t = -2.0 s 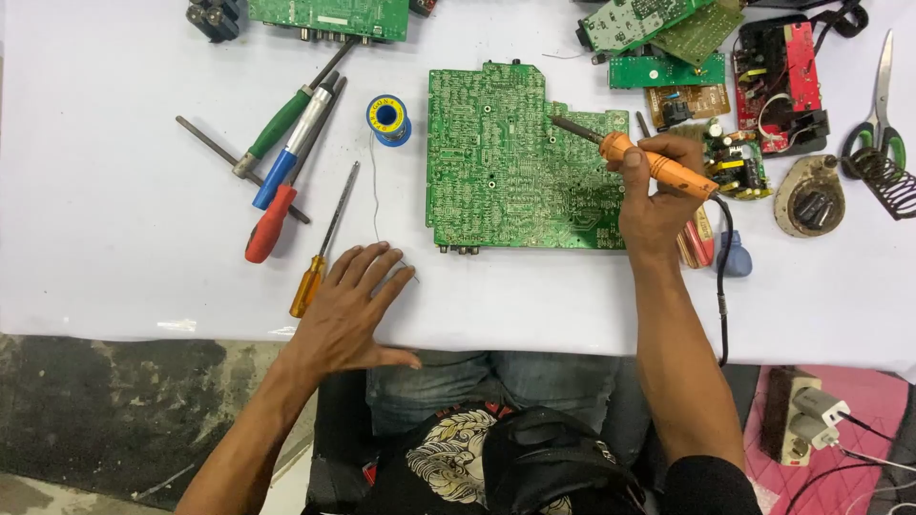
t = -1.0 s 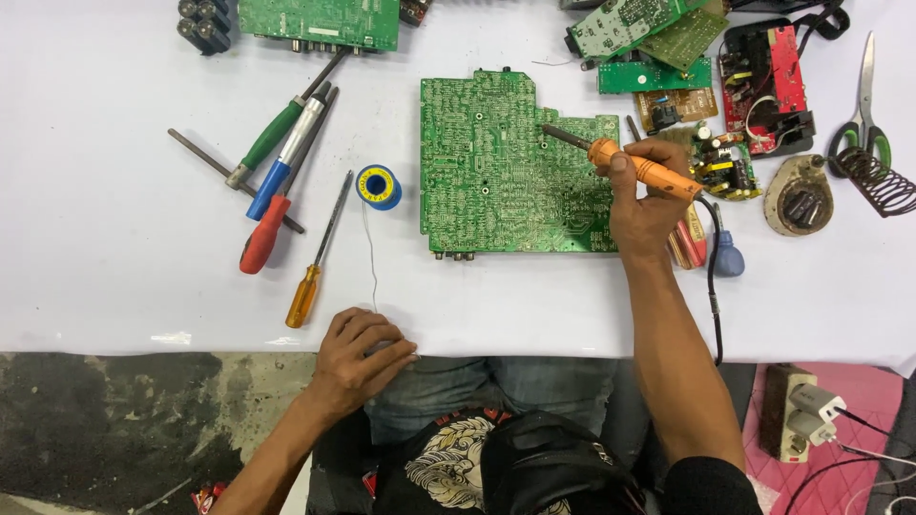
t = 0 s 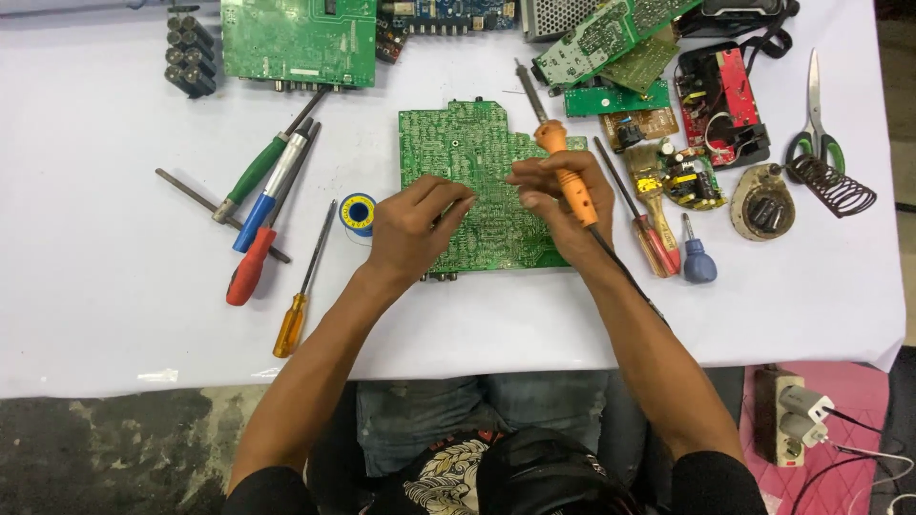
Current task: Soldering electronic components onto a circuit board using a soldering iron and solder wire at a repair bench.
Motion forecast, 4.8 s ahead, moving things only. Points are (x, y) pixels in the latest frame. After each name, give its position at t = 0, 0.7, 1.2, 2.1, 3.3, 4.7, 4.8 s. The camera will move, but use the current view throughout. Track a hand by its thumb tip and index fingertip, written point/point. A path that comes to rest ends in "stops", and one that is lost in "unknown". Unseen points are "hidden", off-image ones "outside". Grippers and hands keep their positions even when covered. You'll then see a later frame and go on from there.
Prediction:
orange-handled soldering iron: (557, 149) (521, 151) (512, 157) (567, 184) (551, 202) stops
right hand: (520, 194)/(542, 166) (496, 180)/(505, 174) (498, 188)/(492, 186) (583, 183)/(557, 170) (548, 194)/(543, 188) stops

